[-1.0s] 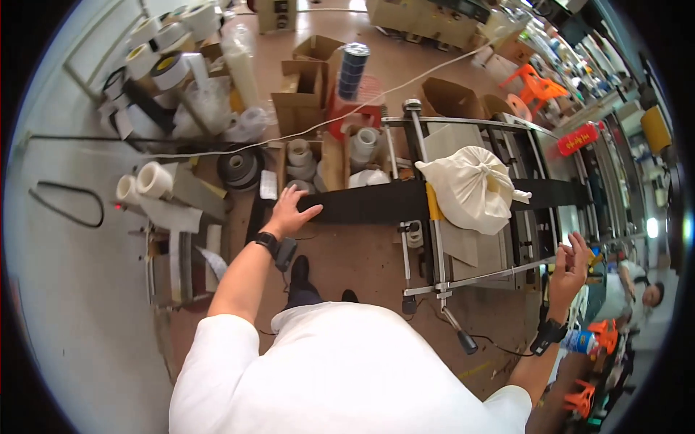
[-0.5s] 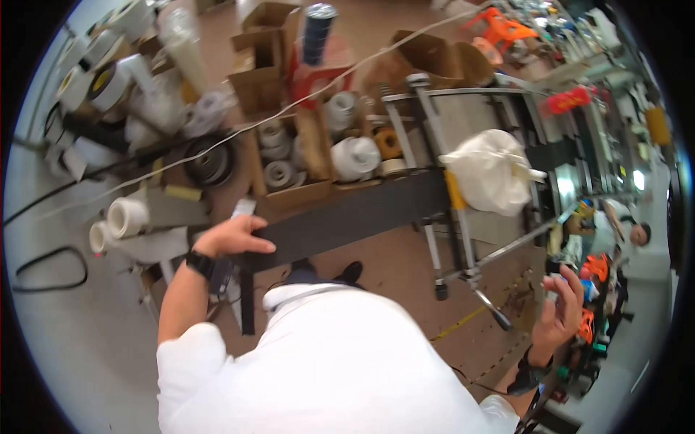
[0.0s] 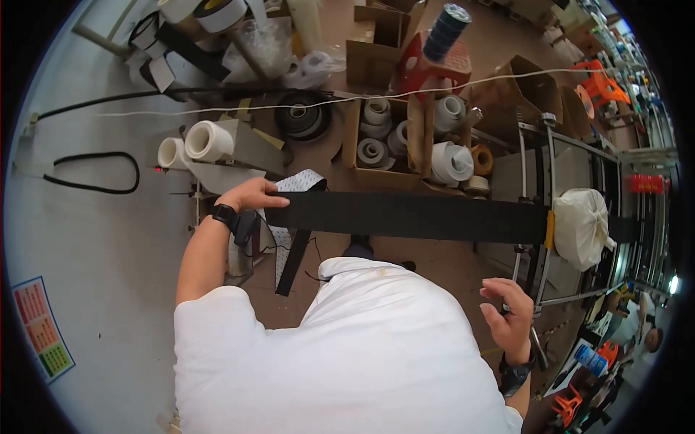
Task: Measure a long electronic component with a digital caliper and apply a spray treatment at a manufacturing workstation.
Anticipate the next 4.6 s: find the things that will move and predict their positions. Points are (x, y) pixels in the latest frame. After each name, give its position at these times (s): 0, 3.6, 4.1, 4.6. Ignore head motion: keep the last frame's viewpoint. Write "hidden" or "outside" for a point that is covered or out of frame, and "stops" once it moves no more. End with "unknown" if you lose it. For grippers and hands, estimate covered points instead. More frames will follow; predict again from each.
long black adhesive strip with printed backing: (402, 216) hidden hidden (148, 231)

